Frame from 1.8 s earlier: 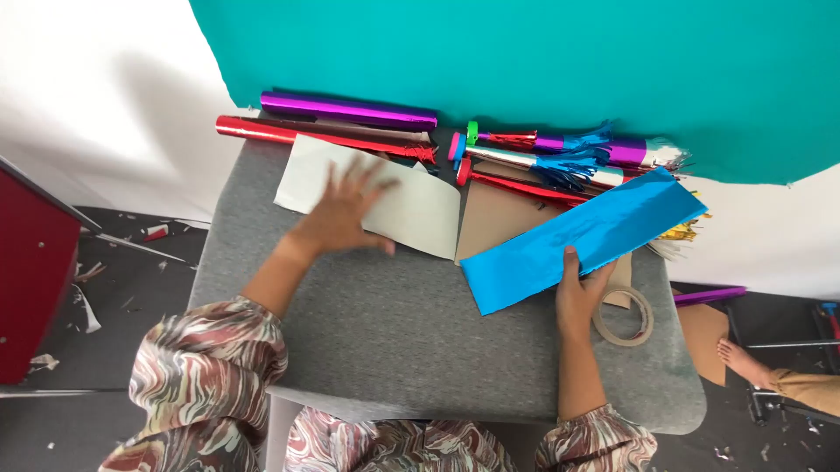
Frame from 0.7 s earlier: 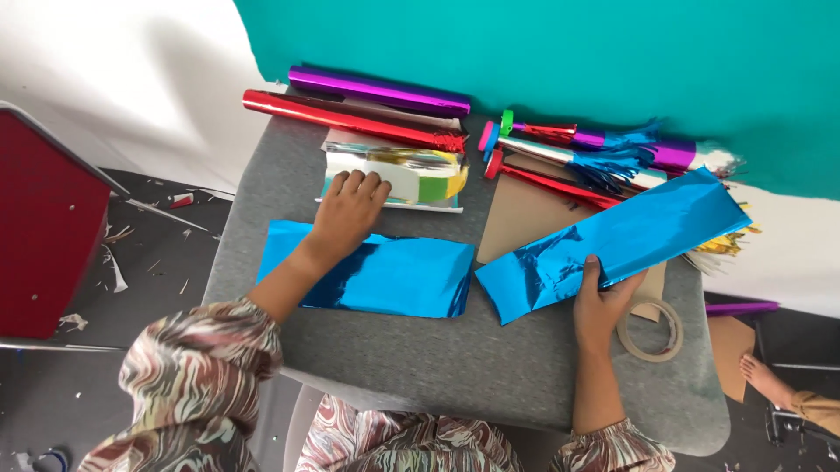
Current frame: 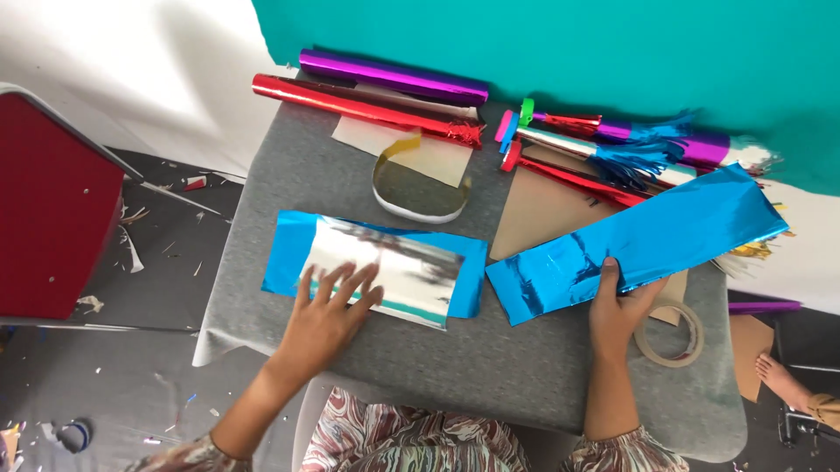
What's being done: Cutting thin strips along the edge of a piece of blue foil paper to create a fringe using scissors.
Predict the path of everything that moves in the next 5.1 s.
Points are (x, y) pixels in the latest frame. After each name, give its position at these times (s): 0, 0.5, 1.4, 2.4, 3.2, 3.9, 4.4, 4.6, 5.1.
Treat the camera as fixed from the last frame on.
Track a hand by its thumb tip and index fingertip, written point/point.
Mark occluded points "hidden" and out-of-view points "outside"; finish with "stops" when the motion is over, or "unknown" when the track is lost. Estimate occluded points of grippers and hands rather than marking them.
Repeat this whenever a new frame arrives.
blue foil sheet with white backing: (637, 244) (636, 247) (639, 247) (662, 249) (611, 218) (528, 334) (514, 272) (515, 254) (514, 266)
blue foil sheet with white backing: (374, 266) (396, 219) (409, 194) (399, 213) stops
silver foil sheet: (383, 271) (402, 216) (415, 187) (415, 178) stops
left hand: (365, 307)/(381, 289) (402, 261)/(396, 232) (431, 219)/(430, 187) unknown
right hand: (614, 265)/(675, 250) (615, 265)/(675, 249) (614, 266)/(673, 251) (627, 269)/(665, 254) (578, 243)/(599, 229) (574, 421)/(538, 401) (543, 320)/(544, 291) (523, 267)/(567, 244) (550, 245)/(550, 237)

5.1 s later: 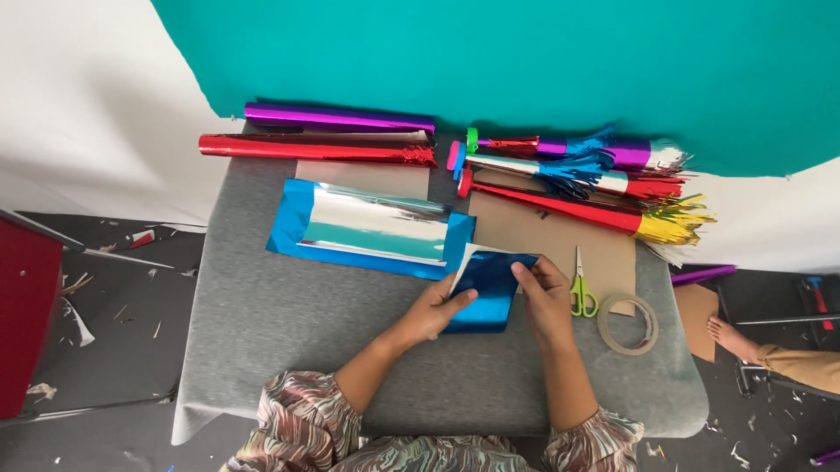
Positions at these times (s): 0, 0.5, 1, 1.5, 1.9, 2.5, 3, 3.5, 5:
blue foil sheet with white backing: (486, 290) (503, 289) (506, 291) (509, 289) (513, 282) (514, 282) (509, 282) (509, 283) (472, 336)
blue foil sheet with white backing: (367, 257) (367, 257) (367, 257) (367, 257) (367, 257) (367, 257) (459, 262) (440, 221) (438, 221)
silver foil sheet: (375, 226) (375, 226) (375, 226) (375, 226) (375, 226) (375, 226) (437, 261) (417, 213) (422, 200)
red foil sheet with white backing: (362, 178) (362, 178) (366, 177) (383, 142) (390, 206) (357, 243) (366, 245) (341, 202) (347, 199)
left hand: (475, 290)/(480, 261) (372, 192)/(389, 185) (386, 202)/(388, 172) (385, 145)/(387, 139) (409, 165)/(394, 159) (404, 255)/(405, 225) (378, 290)/(387, 269) (356, 244)/(362, 232) (461, 309)/(457, 308)
right hand: (515, 264)/(514, 257) (530, 258)/(526, 251) (533, 261)/(529, 261) (535, 258)/(531, 260) (537, 252)/(534, 257) (537, 250)/(532, 253) (533, 250)/(529, 256) (531, 249)/(527, 255) (511, 303)/(505, 297)

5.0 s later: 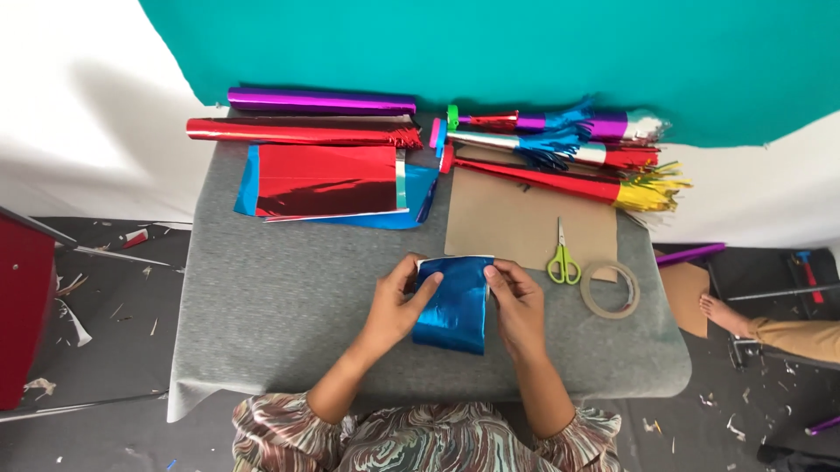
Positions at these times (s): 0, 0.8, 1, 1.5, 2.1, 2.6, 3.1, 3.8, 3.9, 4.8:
blue foil sheet with white backing: (451, 303) (447, 285) (445, 279) (443, 280) (451, 282) (445, 274) (445, 205) (437, 213) (441, 214) (466, 231)
left hand: (439, 277)/(435, 277) (399, 261)/(403, 260) (391, 260)/(394, 261) (393, 264)/(393, 263) (401, 266)/(400, 266) (392, 261)/(391, 263) (388, 196)/(390, 198) (385, 199)/(385, 198) (388, 199)/(387, 198) (419, 217)/(418, 215)
right hand: (488, 269)/(483, 265) (486, 315)/(491, 274) (479, 292)/(483, 273) (489, 284)/(493, 274) (502, 253)/(498, 259) (495, 267)/(490, 279) (486, 218)/(484, 227) (480, 225)/(483, 225) (482, 225)/(485, 226) (523, 204)/(514, 210)

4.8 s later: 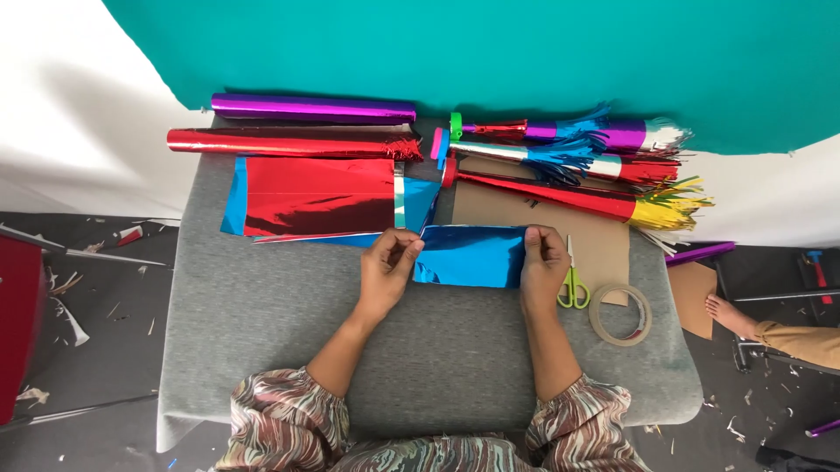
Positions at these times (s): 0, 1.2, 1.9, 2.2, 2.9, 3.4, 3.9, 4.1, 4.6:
blue foil sheet with white backing: (471, 256) (479, 223) (453, 213) (432, 198) (408, 168) (407, 174) (404, 173) (402, 173) (411, 174)
green-handled scissors: (572, 278) (572, 278) (572, 278) (566, 275) (493, 224) (471, 240) (470, 238) stops
left hand: (420, 241)/(419, 239) (408, 244)/(400, 233) (469, 234)/(476, 223) (453, 227)/(456, 210) (442, 195)/(443, 178) (443, 204)/(442, 184) (441, 201)/(440, 180) (440, 200)/(439, 180) (447, 203)/(446, 183)
right hand: (533, 226)/(523, 232) (540, 221)/(527, 236) (537, 213)/(523, 218) (564, 297)/(578, 296) (480, 234)/(478, 227) (458, 256)/(465, 252) (460, 252)/(463, 253) stops

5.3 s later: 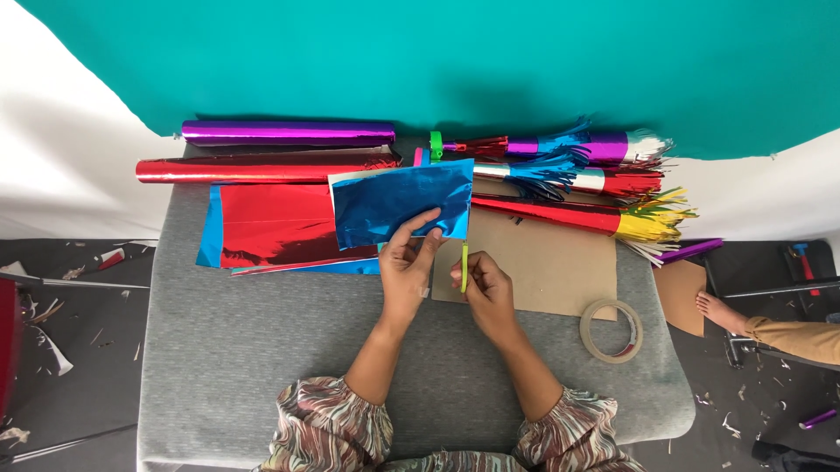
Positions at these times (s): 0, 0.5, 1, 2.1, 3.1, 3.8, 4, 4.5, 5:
blue foil sheet with white backing: (402, 205) (410, 207) (418, 209) (429, 210) (434, 212) (403, 206) (373, 201) (381, 201) (379, 201)
green-handled scissors: (466, 250) (472, 248) (478, 245) (486, 239) (490, 237) (467, 253) (452, 261) stops
left hand: (438, 235)/(437, 215) (445, 238)/(445, 215) (450, 241)/(450, 218) (455, 243)/(459, 221) (460, 244)/(465, 223) (440, 233)/(439, 212) (415, 222)/(410, 200) stops
right hand: (454, 269)/(454, 272) (459, 265)/(459, 269) (465, 261)/(462, 265) (474, 254)/(470, 259) (480, 252)/(474, 259) (457, 266)/(454, 267) (443, 280)/(444, 278) stops

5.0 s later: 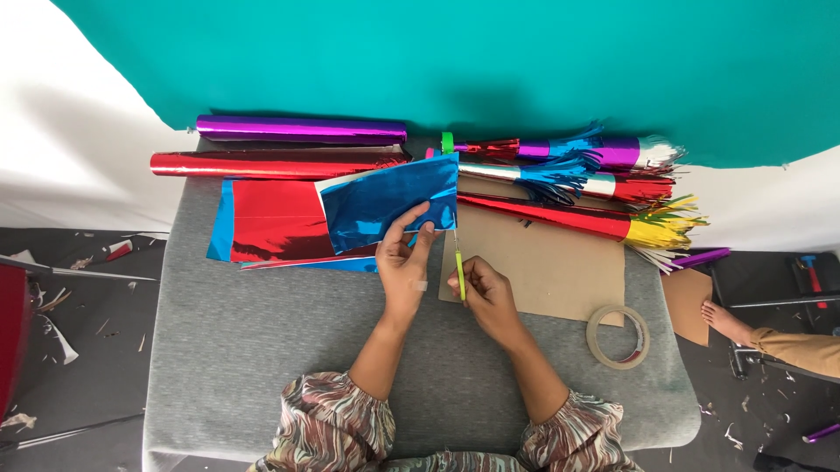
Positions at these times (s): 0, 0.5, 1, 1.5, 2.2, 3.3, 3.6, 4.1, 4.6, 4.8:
blue foil sheet with white backing: (390, 202) (399, 203) (408, 204) (418, 208) (427, 211) (441, 215) stops
green-handled scissors: (458, 260) (464, 257) (469, 254) (476, 250) (484, 247) (496, 243) stops
left hand: (429, 227)/(424, 205) (437, 231)/(433, 210) (445, 236)/(441, 212) (452, 238)/(450, 215) (459, 242)/(458, 218) (470, 250)/(472, 227) (473, 251)/(476, 228) (471, 247)/(473, 226) stops
right hand: (450, 278)/(452, 281) (453, 275)/(454, 279) (459, 272)/(459, 276) (465, 266)/(462, 271) (471, 263)/(468, 268) (484, 258)/(479, 264) stops

